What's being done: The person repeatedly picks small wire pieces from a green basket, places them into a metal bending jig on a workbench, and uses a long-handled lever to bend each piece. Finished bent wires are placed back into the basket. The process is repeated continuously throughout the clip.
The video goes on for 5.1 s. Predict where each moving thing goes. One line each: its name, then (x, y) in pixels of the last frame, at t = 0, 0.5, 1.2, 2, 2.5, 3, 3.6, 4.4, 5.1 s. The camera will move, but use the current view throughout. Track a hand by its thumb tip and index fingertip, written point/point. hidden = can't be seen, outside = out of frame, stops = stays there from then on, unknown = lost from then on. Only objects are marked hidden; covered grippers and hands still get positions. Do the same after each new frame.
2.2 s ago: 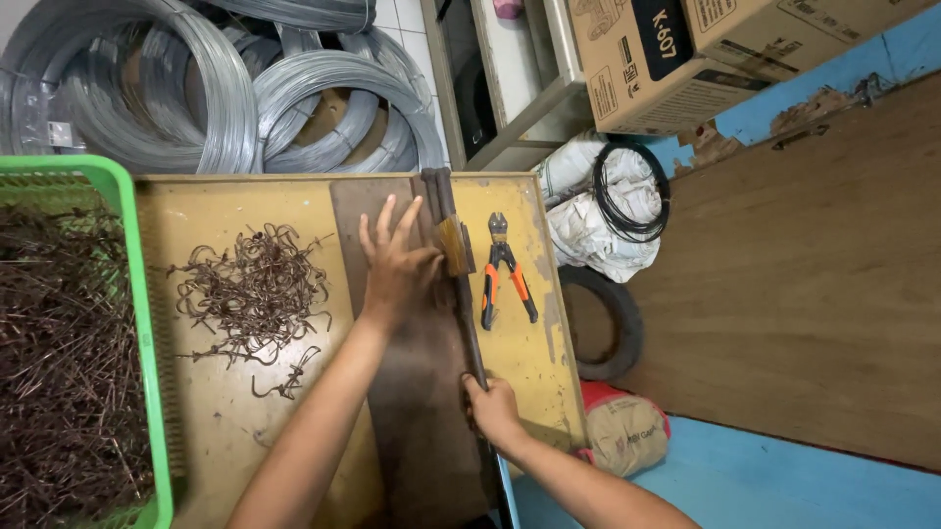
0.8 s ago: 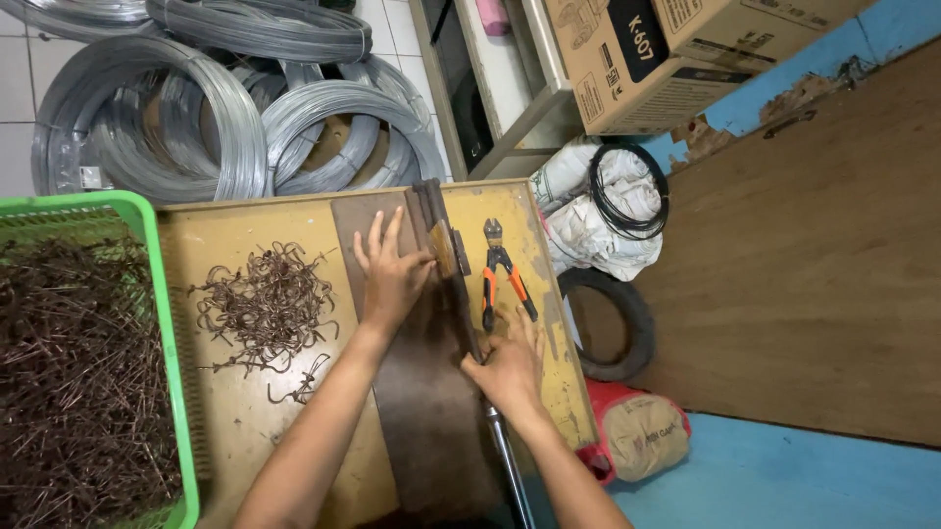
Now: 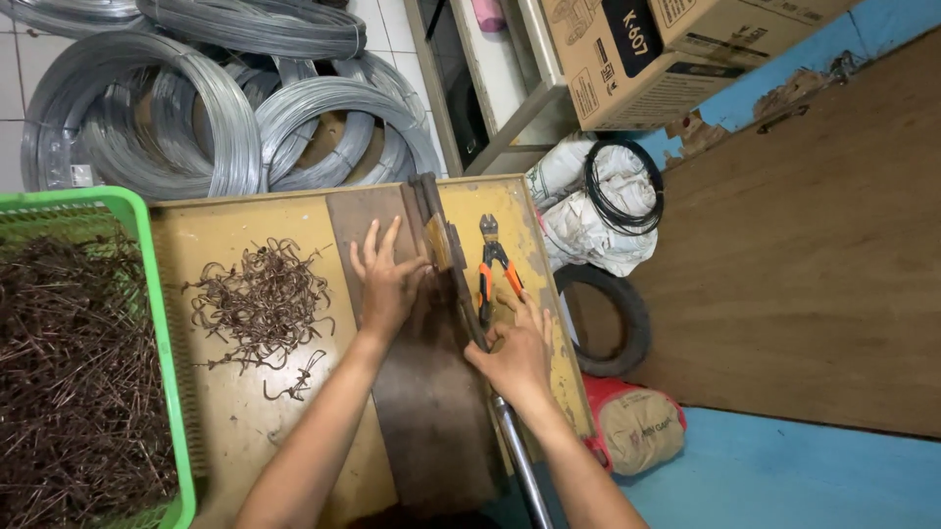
long metal lever: (484, 351) (483, 351) (485, 349) (482, 350) (471, 354) (442, 375) stops
small copper-colored wire piece: (432, 266) (431, 267) (432, 273) (432, 288) (397, 326) (365, 344) (237, 312) hidden hidden
left hand: (432, 269)/(429, 265) (431, 270)/(429, 266) (431, 275)/(430, 272) (428, 291)/(425, 288) (389, 337)/(385, 327) (353, 357)/(348, 347) (228, 332)/(220, 327) (198, 404)/(198, 392) (93, 501)/(76, 499)
right hand: (471, 345)/(489, 355) (468, 346)/(487, 354) (473, 342)/(487, 345) (472, 345)/(487, 349) (463, 355)/(477, 354) (389, 350)/(396, 313) (254, 298)/(255, 290) (184, 302)/(199, 296) (79, 444)/(83, 437)

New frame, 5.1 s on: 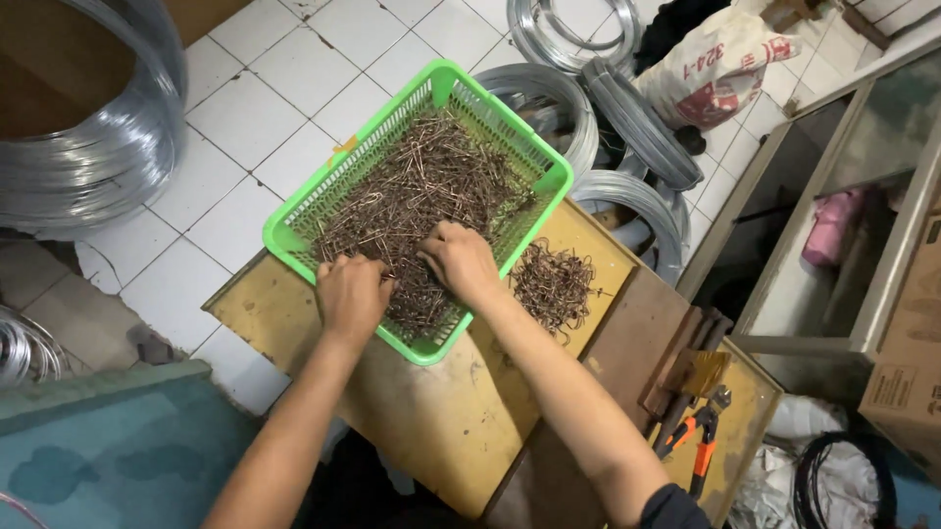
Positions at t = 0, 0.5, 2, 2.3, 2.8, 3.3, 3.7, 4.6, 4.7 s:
long metal lever: (653, 456) (653, 456) (655, 484) (648, 496) (679, 508) (718, 519) (707, 518) (685, 511) (681, 509)
small copper-colored wire piece: hidden (501, 262) (663, 366) (668, 368) (657, 363) (660, 363) (666, 369) (678, 370) (676, 371)
left hand: (390, 286)/(384, 275) (492, 268)/(493, 261) (652, 357)/(640, 353) (653, 358)/(646, 353) (644, 354)/(638, 350) (648, 354)/(644, 351) (658, 363)/(654, 360) (678, 366)/(667, 363) (678, 367)/(666, 364)
right hand: (426, 254)/(428, 252) (513, 265)/(507, 259) (634, 463)/(640, 476) (617, 495)/(616, 501) (646, 499)/(651, 508) (680, 508)/(673, 521) (668, 505)/(667, 519) (652, 507)/(648, 523) (648, 505)/(646, 526)

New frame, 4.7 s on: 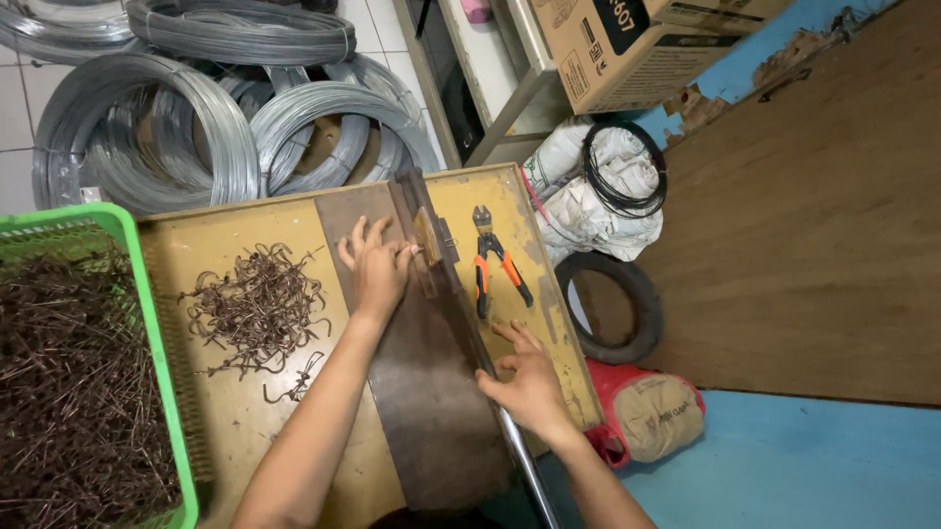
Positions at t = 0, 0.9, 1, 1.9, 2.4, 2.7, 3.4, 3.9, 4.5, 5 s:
left hand: (416, 247)/(411, 252) (414, 250)/(413, 246) (419, 256)/(418, 246) (419, 252)/(420, 245) (416, 253)/(416, 247) (417, 253)/(421, 249) (421, 250)/(420, 249) (420, 249)/(422, 248) (427, 248)/(429, 243) (430, 252)/(424, 259)
right hand: (481, 379)/(498, 390) (469, 374)/(479, 374) (472, 381)/(475, 375) (466, 376)/(484, 396) (467, 375)/(483, 396) (464, 378)/(478, 398) (465, 378)/(477, 397) (463, 366)/(477, 397) (473, 377)/(473, 386) (473, 373)/(478, 397)

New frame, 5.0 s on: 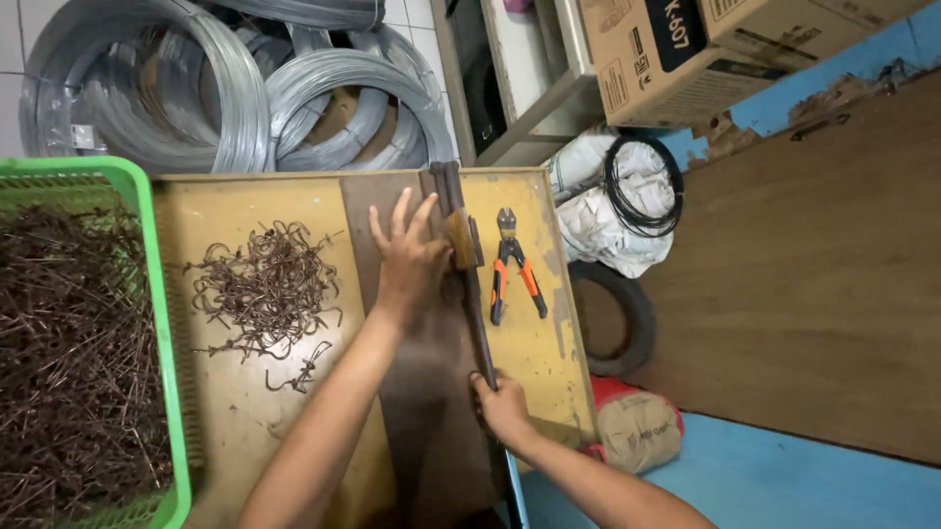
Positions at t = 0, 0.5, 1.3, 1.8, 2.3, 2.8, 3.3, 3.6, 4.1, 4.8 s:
long metal lever: (488, 367) (485, 369) (484, 369) (486, 371) (484, 354) (489, 358) (499, 353) (505, 342) (504, 345) (485, 361)
small copper-colored wire piece: (451, 250) (451, 251) (450, 251) (450, 252) (447, 251) (447, 251) (445, 252) (447, 260) (457, 289) (415, 354)
left hand: (450, 252)/(444, 259) (451, 252)/(449, 252) (451, 254)/(448, 253) (447, 255)/(445, 252) (443, 254)/(439, 249) (442, 254)/(439, 250) (441, 254)/(439, 251) (443, 262)/(442, 260) (453, 294)/(452, 289) (400, 365)/(402, 359)
right hand: (477, 378)/(479, 402) (476, 378)/(478, 399) (475, 375)/(476, 394) (469, 383)/(475, 401) (471, 351)/(485, 347) (472, 351)/(485, 348) (483, 350)/(497, 345) (488, 345)/(503, 341) (489, 347)/(503, 343) (473, 362)/(489, 357)

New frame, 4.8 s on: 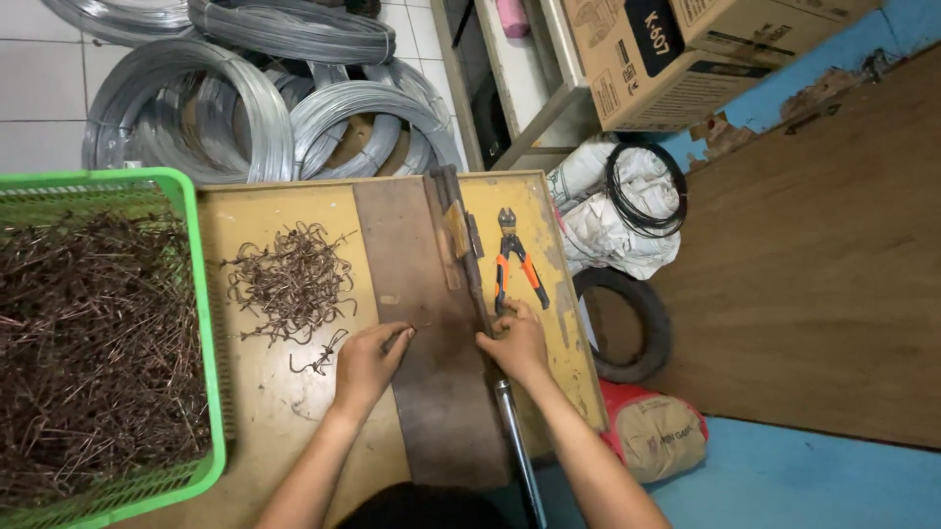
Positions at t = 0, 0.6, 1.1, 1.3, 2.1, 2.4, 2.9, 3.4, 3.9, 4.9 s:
long metal lever: (490, 339) (463, 343) stops
small copper-colored wire piece: (422, 326) (419, 331) (304, 290) (282, 287) hidden hidden hidden hidden hidden hidden
small copper-colored wire piece: hidden hidden hidden hidden hidden hidden hidden hidden (120, 376) (402, 298)
left hand: (408, 336)/(409, 332) (400, 336)/(402, 333) (283, 303)/(280, 298) (265, 297)/(259, 293) (144, 389)/(132, 381) (133, 414)/(106, 408) (117, 424)/(100, 413) (53, 439)/(31, 430) (100, 404)/(78, 392) (376, 306)/(383, 299)
right hand: (478, 340)/(494, 336) (442, 336)/(446, 308) (324, 291)/(322, 276) (300, 287)/(299, 275) (156, 352)/(158, 343) (163, 376)/(183, 351) (148, 353)/(157, 342) (102, 386)/(90, 383) (130, 334)/(134, 329) (427, 289)/(425, 288)

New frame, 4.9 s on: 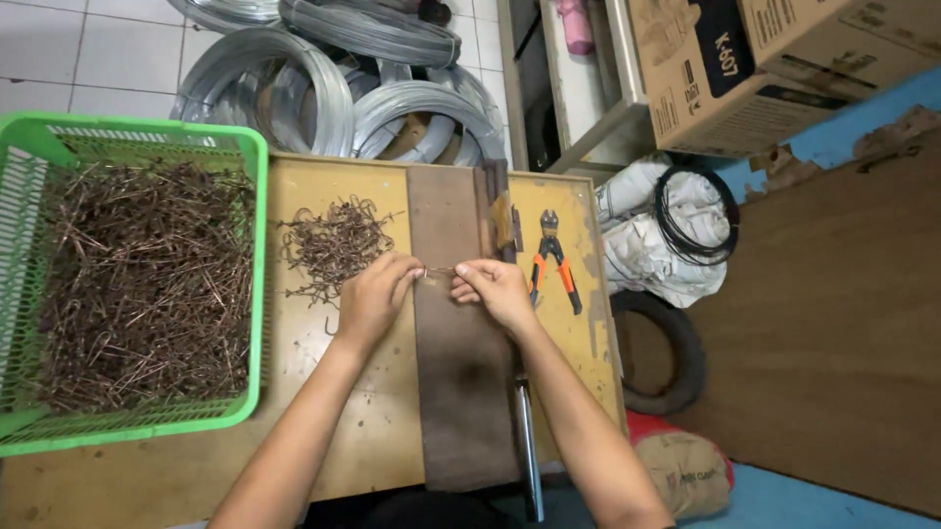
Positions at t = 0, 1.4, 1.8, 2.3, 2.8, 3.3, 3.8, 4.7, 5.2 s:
long metal lever: (518, 341) (522, 330) (526, 331) (543, 321) (552, 305) (546, 315) (542, 314) (534, 326) (536, 324)
small copper-colored wire piece: (440, 272) (466, 239) (469, 240) (481, 233) (491, 227) (497, 225) (497, 222) (502, 220) (506, 219)
left hand: (415, 273)/(423, 268) (449, 242)/(448, 239) (449, 241)/(449, 239) (464, 236)/(463, 234) (479, 228)/(479, 226) (487, 226)/(485, 224) (493, 223)/(494, 221) stops
right hand: (464, 268)/(461, 267) (505, 330)/(517, 334) (512, 334)/(522, 342) (528, 329)/(539, 338) (535, 314)/(546, 322) (527, 322)/(543, 326) (524, 324)/(541, 323) (518, 343)/(508, 352) (516, 364)/(528, 380)

